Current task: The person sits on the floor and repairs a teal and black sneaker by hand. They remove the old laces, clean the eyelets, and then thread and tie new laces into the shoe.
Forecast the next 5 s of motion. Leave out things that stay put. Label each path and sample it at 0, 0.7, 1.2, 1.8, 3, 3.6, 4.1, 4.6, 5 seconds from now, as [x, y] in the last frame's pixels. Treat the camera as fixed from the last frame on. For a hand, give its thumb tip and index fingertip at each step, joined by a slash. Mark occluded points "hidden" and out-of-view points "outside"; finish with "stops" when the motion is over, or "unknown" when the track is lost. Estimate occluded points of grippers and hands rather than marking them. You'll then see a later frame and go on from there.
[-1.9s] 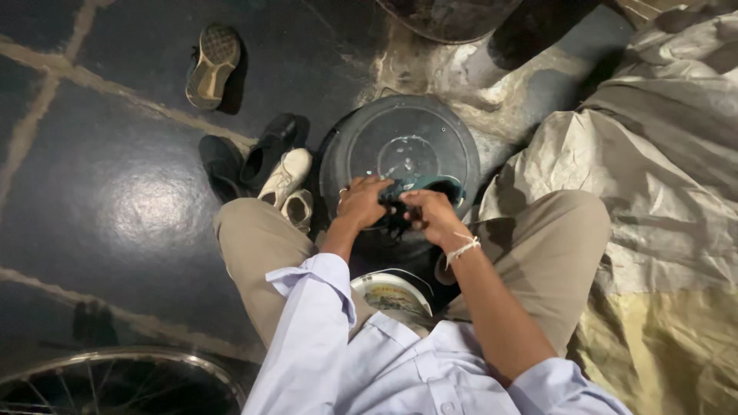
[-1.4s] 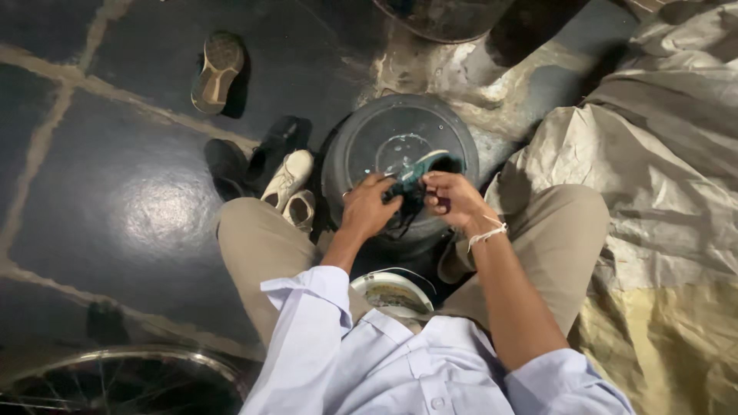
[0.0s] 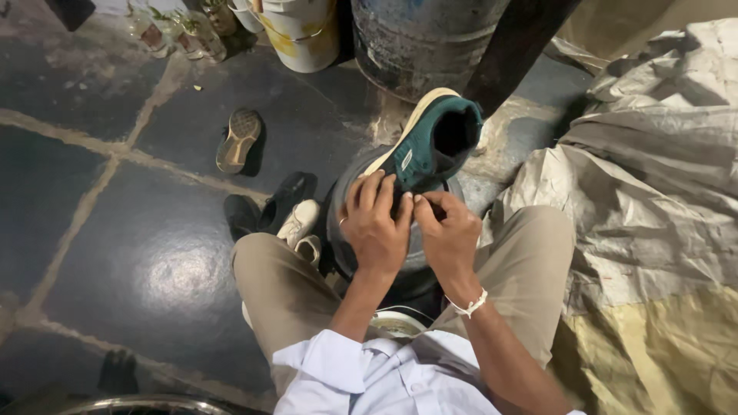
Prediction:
teal and black sneaker: [417, 156] [416, 157] [418, 166] [416, 177] [418, 192] [417, 198] [413, 199] stops
left hand: [407, 196]/[392, 178] [414, 197]/[395, 176] [411, 204]/[396, 183] [411, 209]/[396, 192] [416, 219]/[404, 202] [414, 230]/[402, 207] [406, 225]/[399, 210] [405, 239]/[406, 207] [403, 232]/[402, 208]
right hand: [421, 198]/[424, 196] [427, 195]/[463, 169] [430, 202]/[473, 133] [426, 208]/[452, 144] [428, 213]/[463, 160] [426, 218]/[449, 178] [421, 223]/[438, 179] [424, 222]/[443, 188] [413, 228]/[437, 188]

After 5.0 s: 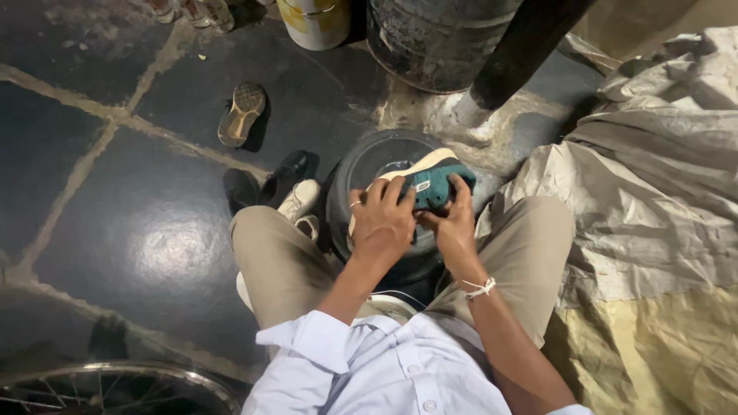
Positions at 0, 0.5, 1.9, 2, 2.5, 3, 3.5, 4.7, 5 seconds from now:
teal and black sneaker: [421, 187] [422, 185] [420, 201] [420, 200] [418, 202] [414, 214] [408, 207] [401, 206] [402, 206]
left hand: [411, 218]/[411, 193] [414, 214]/[412, 197] [412, 225]/[414, 208] [410, 224]/[412, 209] [411, 224]/[411, 208] [395, 213]/[391, 202] [390, 219]/[383, 209] [398, 232]/[396, 221] [399, 231]/[397, 220]
right hand: [420, 214]/[447, 176] [428, 210]/[457, 173] [427, 218]/[450, 187] [423, 220]/[448, 189] [425, 217]/[443, 185] [424, 220]/[446, 195] [409, 214]/[417, 206] [407, 235]/[413, 224] [411, 231]/[407, 208]

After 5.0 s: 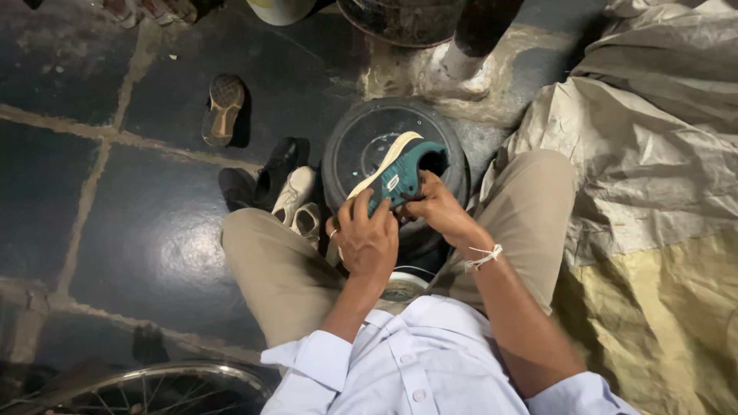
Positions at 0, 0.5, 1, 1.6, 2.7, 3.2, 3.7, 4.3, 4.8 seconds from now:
right hand: [405, 210]/[398, 185] [401, 205]/[396, 181] [404, 203]/[401, 199] [403, 203]/[399, 206] [397, 206]/[397, 192] [399, 205]/[398, 198] [399, 209]/[395, 201] [402, 205]/[397, 190] [404, 204]/[404, 199]

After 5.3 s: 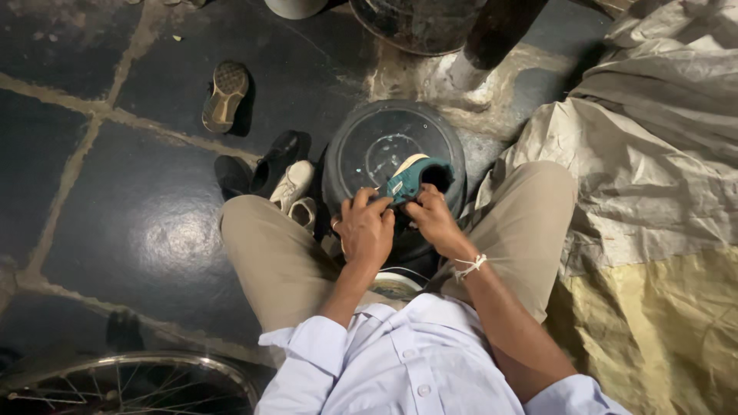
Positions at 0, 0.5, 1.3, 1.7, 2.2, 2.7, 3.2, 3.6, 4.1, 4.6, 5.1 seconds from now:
teal and black sneaker: [399, 191] [399, 193] [356, 208] [370, 192] [381, 190] [392, 174] [394, 167] [392, 158] [388, 158] [383, 162] [381, 164]
black shoelace: hidden hidden hidden [364, 189] [374, 187] [381, 179] [386, 181] [392, 181] [401, 182] [390, 184] [387, 187]
left hand: [390, 213]/[390, 202] [391, 213]/[390, 204] [340, 207]/[338, 199] [349, 197]/[343, 189] [359, 193]/[352, 183] [366, 192]/[362, 182] [376, 192]/[372, 180] [382, 189]/[382, 178] [385, 187]/[386, 176] [380, 192]/[378, 180] [379, 193]/[378, 182]
right hand: [407, 206]/[410, 212] [408, 203]/[410, 206] [355, 210]/[364, 193] [369, 206]/[374, 199] [405, 185]/[403, 172] [386, 188]/[390, 189] [389, 192]/[395, 186] [399, 186]/[404, 185] [398, 188]/[403, 185] [393, 190]/[393, 189] [389, 195]/[388, 192]

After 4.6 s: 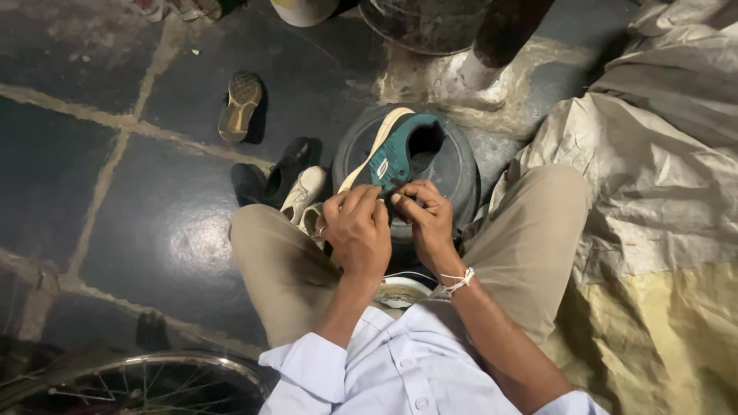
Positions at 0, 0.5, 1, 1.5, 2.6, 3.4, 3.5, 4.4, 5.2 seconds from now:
teal and black sneaker: [384, 171] [384, 172] [383, 174] [384, 180] [382, 174] [391, 212] [386, 216] [385, 226] [400, 189]
black shoelace: [392, 193] [391, 195] [391, 193] [391, 199] hidden [387, 204] [385, 203] [383, 216] [407, 204]
left hand: [380, 202]/[379, 190] [381, 203]/[380, 191] [379, 205]/[378, 192] [379, 204]/[379, 195] [384, 207]/[380, 195] [373, 209]/[372, 197] [369, 210]/[370, 197] [371, 218]/[373, 209] [394, 211]/[395, 202]
right hand: [397, 198]/[397, 197] [394, 202]/[393, 199] [391, 200]/[391, 199] [390, 205]/[394, 202] [392, 206]/[393, 207] [411, 200]/[411, 196] [414, 208]/[414, 204] [393, 220]/[396, 218] [407, 211]/[411, 211]

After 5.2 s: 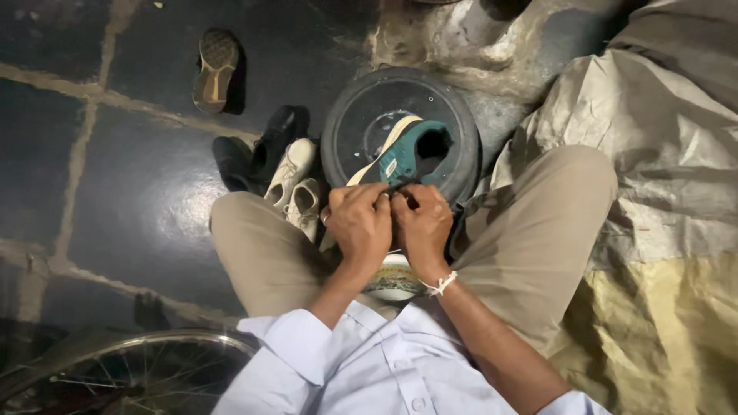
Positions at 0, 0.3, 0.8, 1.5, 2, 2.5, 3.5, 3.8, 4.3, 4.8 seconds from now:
teal and black sneaker: [390, 171] [392, 162] [390, 161] [403, 167] [395, 166] [389, 173] [422, 145] [411, 146] [391, 154] [393, 162]
black shoelace: [398, 187] [406, 179] hidden hidden hidden [396, 175] [395, 159] [345, 163] [406, 149] [405, 153]
left hand: [384, 196]/[384, 186] [387, 195]/[389, 184] [388, 197]/[388, 186] [400, 199]/[400, 186] [386, 187]/[382, 182] [371, 184]/[368, 183] [259, 180]/[265, 183] [179, 195]/[186, 195] [383, 172]/[367, 158] [383, 178]/[381, 182]
right hand: [398, 195]/[403, 194] [402, 192]/[403, 194] [399, 193]/[402, 196] [415, 183]/[415, 191] [400, 181]/[402, 185] [392, 216]/[411, 161] [442, 171]/[453, 156] [437, 172]/[450, 147] [431, 182]/[437, 155] [438, 188]/[441, 159]

